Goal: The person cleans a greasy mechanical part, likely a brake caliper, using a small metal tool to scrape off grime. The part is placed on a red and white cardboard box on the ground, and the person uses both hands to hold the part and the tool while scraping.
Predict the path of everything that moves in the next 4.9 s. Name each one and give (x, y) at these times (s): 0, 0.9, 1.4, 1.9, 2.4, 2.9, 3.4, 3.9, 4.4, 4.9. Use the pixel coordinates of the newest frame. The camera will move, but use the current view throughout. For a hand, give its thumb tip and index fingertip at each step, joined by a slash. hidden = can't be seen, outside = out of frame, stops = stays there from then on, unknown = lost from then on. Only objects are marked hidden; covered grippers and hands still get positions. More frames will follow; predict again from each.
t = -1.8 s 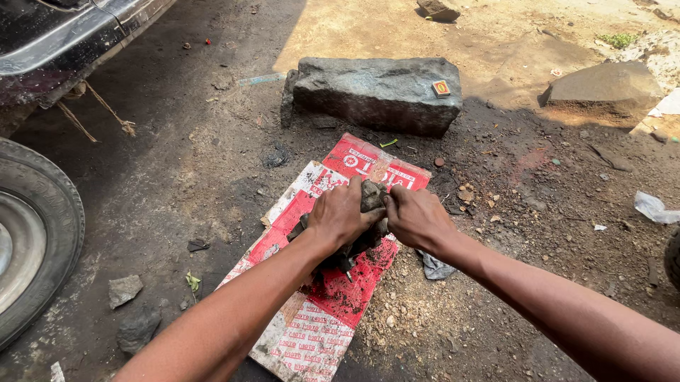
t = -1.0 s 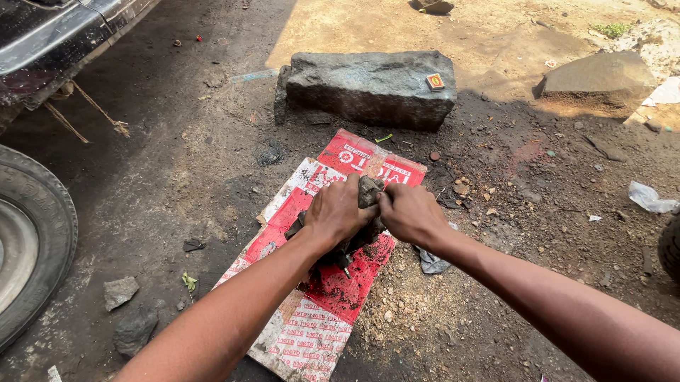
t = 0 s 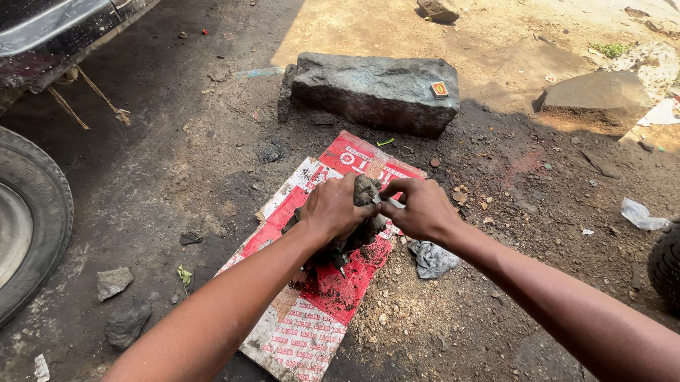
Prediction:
flat metal scraper blade: (391, 202) hidden hidden (376, 194) hidden hidden hidden hidden hidden (368, 171)
left hand: (378, 210)/(350, 191) (377, 204)/(343, 185) (372, 208)/(349, 190) (381, 202)/(353, 189) (386, 208)/(355, 190) (388, 209)/(357, 186) (393, 218)/(362, 194) (386, 212)/(350, 190) (380, 215)/(350, 191) (381, 220)/(353, 191)
right hand: (380, 206)/(386, 193) (377, 185)/(374, 191) (383, 200)/(381, 197) (379, 194)/(379, 194) (386, 199)/(388, 195) (383, 192)/(384, 190) (377, 167)/(378, 168) (384, 171)/(388, 167) (370, 193)/(385, 197) (374, 156)/(386, 165)

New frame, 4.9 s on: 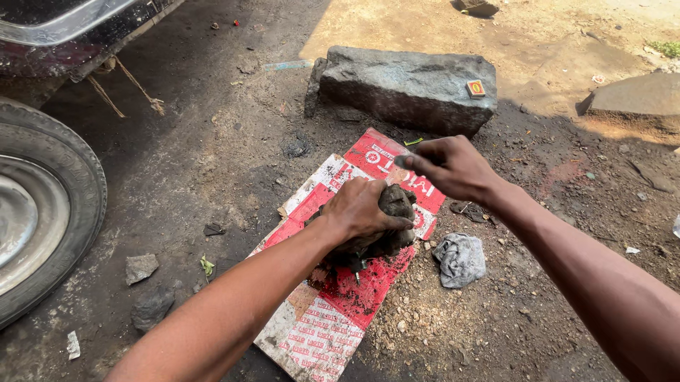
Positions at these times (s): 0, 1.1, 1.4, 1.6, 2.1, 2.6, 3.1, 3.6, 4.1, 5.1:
flat metal scraper blade: (398, 176) (404, 191) (414, 183) (420, 178) (436, 165) (430, 136) (426, 150) (420, 153) (422, 148) (419, 167)
left hand: (408, 228)/(381, 195) (401, 246)/(390, 206) (399, 242)/(383, 201) (398, 235)/(376, 203) (402, 235)/(381, 206) (403, 231)/(383, 204) (405, 228)/(394, 194) (403, 229)/(379, 202) (403, 229)/(375, 204) (401, 228)/(372, 203)
right hand: (406, 162)/(418, 171) (412, 190)/(424, 197) (401, 190)/(425, 196) (394, 216)/(400, 214) (433, 175)/(433, 159) (422, 125)/(415, 130) (469, 100)/(429, 128) (441, 107)/(441, 138) (445, 99)/(445, 128) (441, 123)/(444, 155)

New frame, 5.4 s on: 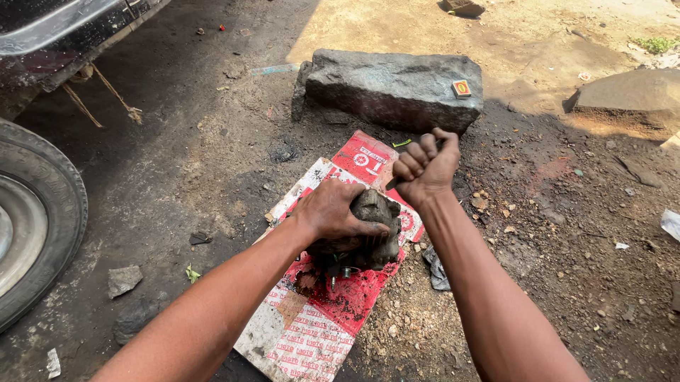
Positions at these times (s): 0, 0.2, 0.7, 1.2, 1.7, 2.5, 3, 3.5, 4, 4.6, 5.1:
greasy dark mechanical part: (359, 233) (358, 235) (352, 236) (348, 238) (349, 240) (345, 240) (346, 241) (346, 238) (351, 231) stops
flat metal scraper blade: (408, 170) (401, 161) (385, 175) (368, 189) hidden hidden hidden hidden (403, 159) (405, 165) hidden
left hand: (383, 233)/(356, 209) (388, 236)/(360, 208) (384, 235)/(359, 209) (383, 239)/(350, 223) (385, 241)/(355, 218) (383, 241)/(354, 217) (384, 243)/(354, 216) (383, 240)/(356, 213) (408, 223)/(370, 216) (405, 223)/(367, 212) (409, 223)/(373, 217)
right hand: (439, 125)/(437, 155) (426, 105)/(414, 142) (366, 115)/(378, 155) (361, 108)/(364, 154) (329, 116)/(345, 155) (360, 96)/(357, 142) (370, 97)/(366, 141) (391, 94)/(383, 132) (432, 106)/(412, 139) (452, 112)/(438, 142) (436, 110)/(425, 145)

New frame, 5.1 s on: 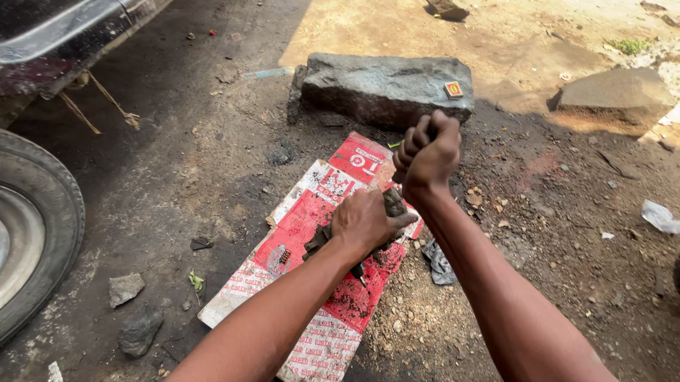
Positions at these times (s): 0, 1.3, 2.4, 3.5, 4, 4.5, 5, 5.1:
right hand: (441, 113)/(431, 147) (426, 123)/(413, 152) (471, 148)/(460, 165) (466, 157)/(459, 173) (459, 143)/(448, 165) (427, 133)/(422, 162) (407, 129)/(399, 156) (403, 131)/(403, 161)

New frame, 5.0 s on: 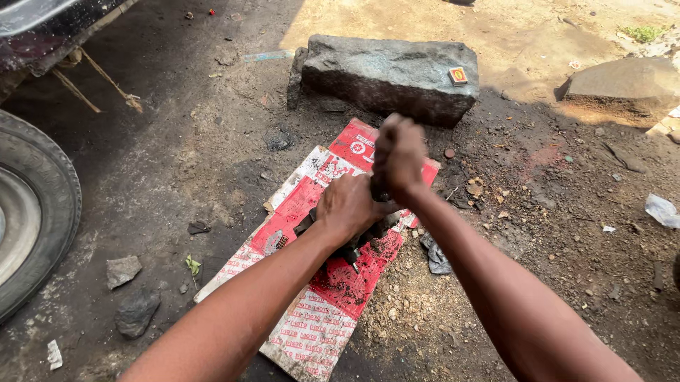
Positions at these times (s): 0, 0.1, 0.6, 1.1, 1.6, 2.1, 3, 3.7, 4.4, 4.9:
greasy dark mechanical part: (354, 221) (354, 220) (358, 220) (359, 221) (359, 221) (354, 219) (340, 218) (338, 218) (339, 217) (339, 223)
flat metal scraper blade: hidden hidden hidden (408, 181) (408, 182) (415, 173) (413, 177) (405, 185) (409, 178) (381, 189)
left hand: (400, 210)/(377, 199) (399, 212)/(373, 201) (406, 212)/(367, 198) (403, 211)/(367, 203) (404, 210)/(368, 197) (401, 209)/(359, 198) (366, 204)/(346, 163) (365, 206)/(343, 173) (370, 205)/(345, 178) (375, 205)/(356, 178)
right hand: (401, 114)/(393, 142) (396, 116)/(396, 148) (433, 120)/(422, 147) (445, 151)/(435, 162) (443, 150)/(433, 164) (465, 141)/(449, 159) (442, 149)/(437, 160) (442, 169)/(439, 178) (442, 157)/(440, 170) (418, 166)/(416, 179)

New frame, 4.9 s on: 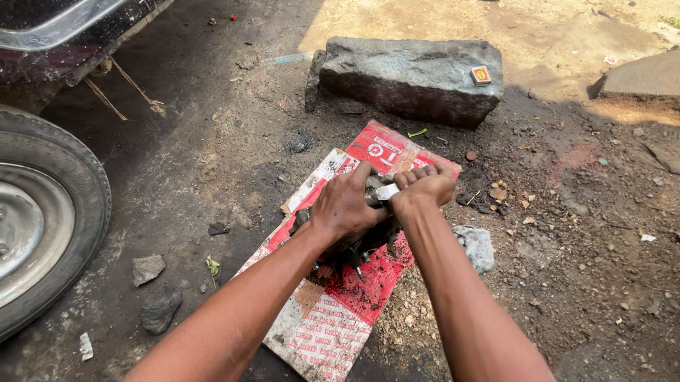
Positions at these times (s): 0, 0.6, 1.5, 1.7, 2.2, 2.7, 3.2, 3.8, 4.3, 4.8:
greasy dark mechanical part: (355, 223) (359, 219) (367, 215) (366, 214) (367, 213) (363, 211) (362, 212) (361, 211) (363, 208) (383, 213)
flat metal scraper blade: (398, 189) (408, 182) (393, 178) (396, 175) (402, 169) (405, 166) (407, 168) (408, 169) (412, 161) (439, 184)
left hand: (391, 205)/(372, 178) (394, 211)/(371, 177) (390, 162)/(388, 160) (388, 158)/(383, 163) (389, 159)/(382, 161) (387, 156)/(382, 156) (386, 160)/(383, 158) (385, 155)/(380, 157) (390, 150)/(385, 152) (423, 146)/(404, 154)
right hand: (436, 165)/(434, 178) (449, 141)/(444, 163) (426, 126)/(430, 151) (430, 125)/(423, 155) (444, 129)/(444, 155) (441, 123)/(439, 152) (421, 141)/(416, 171) (444, 123)/(442, 149) (432, 114)/(418, 140) (449, 183)/(444, 169)

